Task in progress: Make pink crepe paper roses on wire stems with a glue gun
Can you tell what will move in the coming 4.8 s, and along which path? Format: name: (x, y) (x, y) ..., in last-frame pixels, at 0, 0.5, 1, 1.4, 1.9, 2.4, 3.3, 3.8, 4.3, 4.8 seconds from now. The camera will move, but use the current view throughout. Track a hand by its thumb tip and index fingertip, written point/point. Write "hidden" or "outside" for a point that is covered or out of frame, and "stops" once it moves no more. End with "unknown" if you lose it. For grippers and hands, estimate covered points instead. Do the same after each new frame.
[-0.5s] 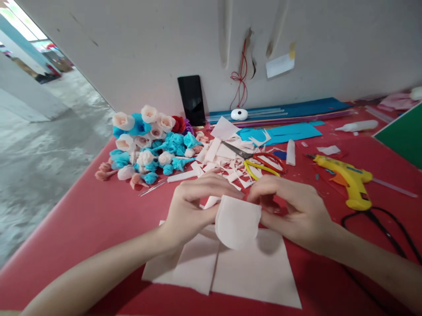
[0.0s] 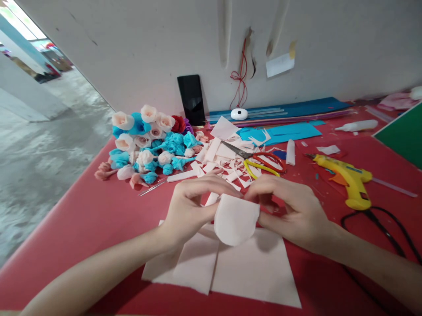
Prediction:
pink crepe paper petal cutout: (236, 219) (241, 206) (244, 192) (241, 190) (247, 208) (249, 213) (189, 138) (187, 140) (194, 149) (204, 165)
scissors with red and yellow handles: (251, 160) (251, 160) (251, 160) (251, 160) (251, 160) (255, 160) (258, 162) (256, 176) (258, 181) (256, 189)
left hand: (237, 202)/(242, 203) (236, 202)/(219, 188) (223, 185)/(230, 208) (230, 189)/(223, 209) (237, 204)/(229, 218) (242, 210)/(235, 226) (180, 142)/(180, 145) (179, 142)/(180, 146) (188, 149)/(177, 166) (195, 164)/(192, 180)
right hand: (254, 209)/(250, 204) (258, 198)/(253, 198) (250, 189)/(249, 187) (253, 187)/(249, 183) (289, 141)/(290, 150) (273, 174)/(261, 156) (260, 169)/(258, 173) (270, 196)/(242, 187) (273, 202)/(245, 199) (258, 199)/(236, 205)

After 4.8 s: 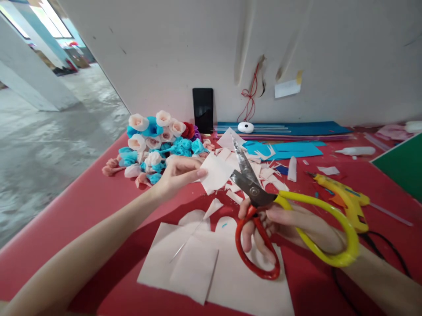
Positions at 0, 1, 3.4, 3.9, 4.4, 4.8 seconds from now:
pink crepe paper petal cutout: (215, 173) (216, 171) (224, 181) (235, 183) (243, 200) (241, 206)
scissors with red and yellow handles: (266, 201) (259, 208) (254, 166) stops
left hand: (207, 171)/(202, 186) (206, 170)/(203, 182) (215, 181)/(211, 189) (225, 187)/(224, 200) (230, 203)/(233, 209) (236, 215)/(231, 191)
right hand: (264, 211)/(242, 214) (252, 218)/(244, 235) unknown

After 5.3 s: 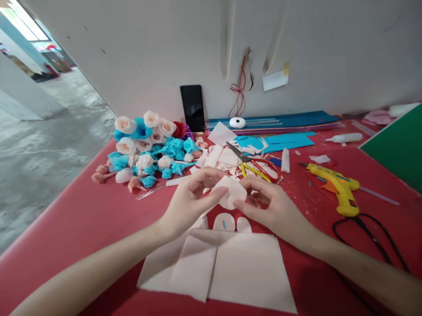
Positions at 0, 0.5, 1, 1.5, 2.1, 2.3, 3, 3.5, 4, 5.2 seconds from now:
pink crepe paper petal cutout: (229, 193) (226, 222) (234, 193) (230, 207) (229, 209) (231, 208) (235, 203) (235, 203) (236, 203) (232, 212)
stack of pink crepe paper sheets: (218, 267) (218, 267) (219, 265) (219, 268) (221, 270) (213, 277) (218, 275) stops
left hand: (227, 187)/(226, 180) (210, 234)/(217, 238) (214, 240)/(220, 232) (212, 250)/(216, 252) (213, 252)/(219, 248) (216, 245)/(222, 241) (218, 230)/(225, 234) (221, 235)/(225, 231) (218, 233)/(226, 231) (213, 249)/(232, 227)
right hand: (236, 201)/(238, 199) (236, 212)/(239, 216) (247, 198)/(247, 198) (237, 205)/(238, 209) (235, 204)/(236, 208) (237, 202)/(238, 205) (242, 198)/(240, 200) (242, 198)/(241, 199) (243, 198)/(242, 199) (236, 210)/(239, 213)

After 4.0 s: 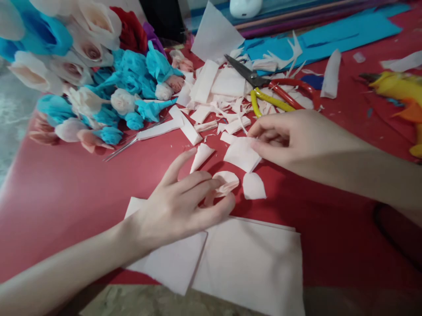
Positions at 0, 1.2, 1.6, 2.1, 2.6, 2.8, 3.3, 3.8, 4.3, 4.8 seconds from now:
pink crepe paper petal cutout: (243, 154) (235, 168) (239, 173) (238, 192) (229, 197) stops
pink crepe paper petal stack: (226, 183) (228, 185) (229, 186) (228, 178) (223, 170) (218, 174) (208, 163) (233, 151) hidden (235, 148)
stack of pink crepe paper sheets: (214, 255) (214, 255) (217, 252) (219, 245) (219, 240) (207, 244) stops
left hand: (215, 195)/(227, 193) (209, 216)/(236, 189) (208, 217)/(234, 193) (209, 210)/(230, 186) (205, 198)/(226, 180) (198, 194)/(227, 185) (215, 199)/(217, 166) (246, 170)/(252, 169) (219, 156)/(226, 146) (240, 169)/(242, 157)
right hand: (254, 145)/(252, 146) (242, 164)/(247, 168) (246, 169)/(252, 174) (250, 181)/(251, 185) (237, 192)/(238, 182) (233, 179)/(234, 169) (229, 164)/(232, 164) (251, 156)/(247, 150) (240, 164)/(245, 158) (250, 143)/(254, 147)

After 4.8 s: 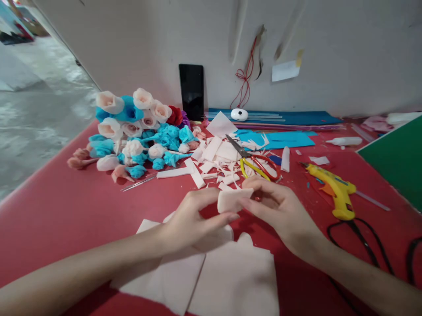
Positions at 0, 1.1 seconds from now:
left hand: (234, 212)/(235, 204) (228, 202)/(221, 222)
right hand: (241, 199)/(242, 200) (254, 152)/(256, 146)

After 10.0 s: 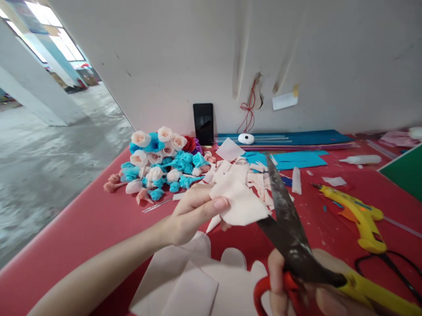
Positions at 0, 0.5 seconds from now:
pink crepe paper petal stack: (239, 198) (243, 210)
left hand: (221, 199)/(225, 229) (230, 208)/(231, 238)

